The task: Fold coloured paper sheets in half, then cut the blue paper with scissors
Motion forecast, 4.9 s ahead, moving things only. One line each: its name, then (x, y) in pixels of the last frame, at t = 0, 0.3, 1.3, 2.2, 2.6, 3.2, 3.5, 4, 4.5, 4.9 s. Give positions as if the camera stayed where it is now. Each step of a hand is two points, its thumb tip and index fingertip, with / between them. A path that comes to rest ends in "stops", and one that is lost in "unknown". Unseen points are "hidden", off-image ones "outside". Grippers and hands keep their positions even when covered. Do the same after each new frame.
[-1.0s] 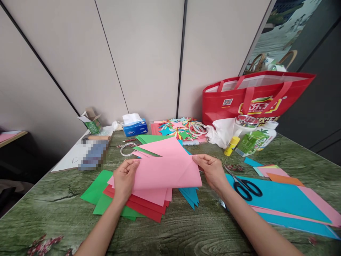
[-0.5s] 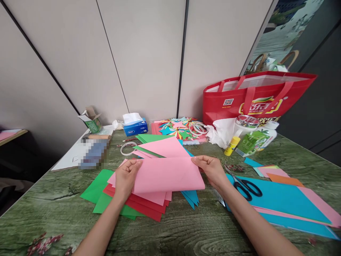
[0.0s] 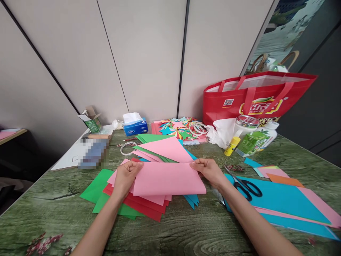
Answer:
pink paper sheet: (168, 178) (168, 178) (168, 190) (168, 191) (167, 193) stops
left hand: (144, 164)/(141, 169) (144, 164)/(141, 169) (142, 178)/(142, 181) (153, 184)/(161, 181) (164, 191)/(166, 182) (164, 216)/(166, 180) (165, 216)/(167, 180) (164, 217)/(166, 179) (159, 220)/(163, 180) (146, 228)/(156, 185)
right hand: (190, 164)/(191, 168) (189, 163)/(191, 167) (193, 175)/(192, 177) (182, 184)/(177, 180) (174, 186)/(171, 184) (172, 208)/(173, 204) (170, 212)/(170, 214) (201, 213)/(199, 216) (200, 209)/(203, 211) (200, 209)/(202, 211)

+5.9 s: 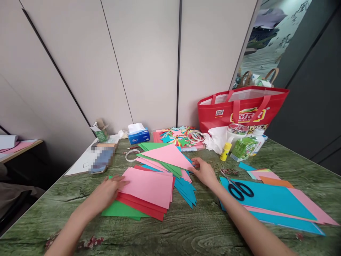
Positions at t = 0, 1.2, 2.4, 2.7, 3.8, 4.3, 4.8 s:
pink paper sheet: (149, 186) (153, 181) stops
pink paper sheet: (169, 155) (156, 168) (171, 178) (168, 167) (170, 160) (170, 163) (172, 171)
left hand: (121, 188)/(131, 181) (134, 159)/(145, 163) (156, 175)/(157, 170) (149, 173)/(147, 166) (153, 168)/(155, 169) (154, 170)/(145, 152) (158, 173)/(156, 167)
right hand: (191, 168)/(192, 161) (183, 192)/(172, 193) (186, 172)/(184, 176) (192, 167)/(191, 155) (189, 165)/(188, 165) (189, 167)/(194, 153) (191, 163)/(192, 157)

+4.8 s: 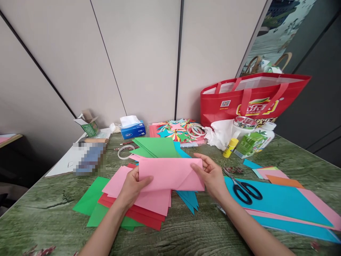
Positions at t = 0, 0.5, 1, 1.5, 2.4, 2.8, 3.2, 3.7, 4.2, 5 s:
pink paper sheet: (170, 174) (168, 175) (167, 176) (166, 177) stops
left hand: (154, 178)/(152, 168) (149, 169)/(148, 165) (147, 168)/(145, 164) (144, 166)/(142, 165) (144, 166)/(143, 166) (143, 166)/(142, 167) (142, 166)/(141, 167) stops
right hand: (193, 164)/(194, 155) (190, 168)/(191, 160) (193, 164)/(192, 158) (193, 165)/(191, 161) (192, 167)/(190, 163) (192, 166)/(190, 163) (192, 166)/(191, 160) stops

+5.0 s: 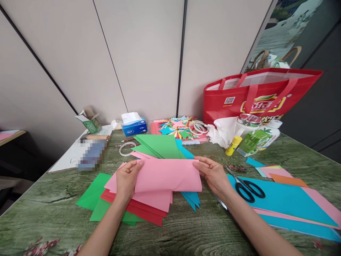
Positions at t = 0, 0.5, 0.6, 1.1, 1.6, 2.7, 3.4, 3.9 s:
pink paper sheet: (168, 176) (168, 177) (169, 179) (169, 199) (170, 200) (171, 205) (168, 205) (170, 203)
left hand: (145, 163)/(142, 162) (144, 164)/(142, 165) (145, 165)/(143, 167) (141, 187)/(141, 191) (147, 189)/(151, 193) (167, 212)/(169, 187) (167, 218)/(168, 186) (168, 220)/(167, 185)
right hand: (195, 163)/(194, 158) (195, 164)/(193, 160) (193, 166)/(192, 163) (194, 183)/(189, 181) (190, 182)/(187, 185) (178, 204)/(175, 200) (177, 218)/(176, 221) (181, 225)/(178, 226)

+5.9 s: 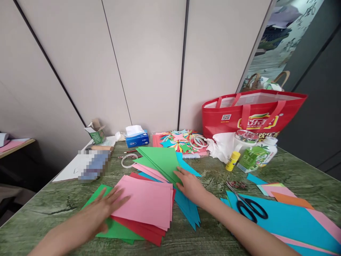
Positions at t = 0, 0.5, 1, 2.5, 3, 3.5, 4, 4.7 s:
pink paper sheet: (144, 201) (152, 206) stops
green paper sheet: (165, 161) (165, 159) (157, 182) (170, 176) (168, 179) (171, 184) (169, 186) (168, 189)
left hand: (113, 216)/(129, 195) (149, 169)/(155, 167) (142, 181)/(143, 173) (132, 176)/(149, 166) (149, 177)/(147, 178) (152, 178)/(150, 169) (148, 176)/(145, 178) (146, 175)/(145, 175)
right hand: (180, 184)/(174, 173) (187, 185)/(181, 169) (182, 190)/(183, 180) (192, 178)/(192, 177) (191, 179)/(196, 166) (190, 178)/(191, 174) (188, 181)/(190, 172) (189, 181)/(191, 168)

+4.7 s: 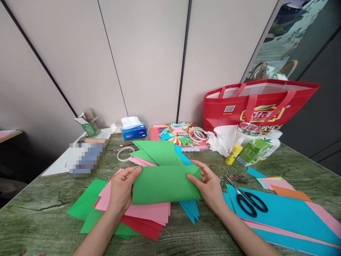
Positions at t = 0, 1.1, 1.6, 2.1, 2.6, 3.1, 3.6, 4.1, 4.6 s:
right hand: (189, 176)/(191, 162) (199, 166)/(197, 166) (198, 166)/(195, 166) (196, 167)/(194, 165) (196, 167)/(194, 165) (196, 168)/(196, 166) (197, 168)/(196, 166) (198, 168)/(196, 166) (194, 169)/(194, 167)

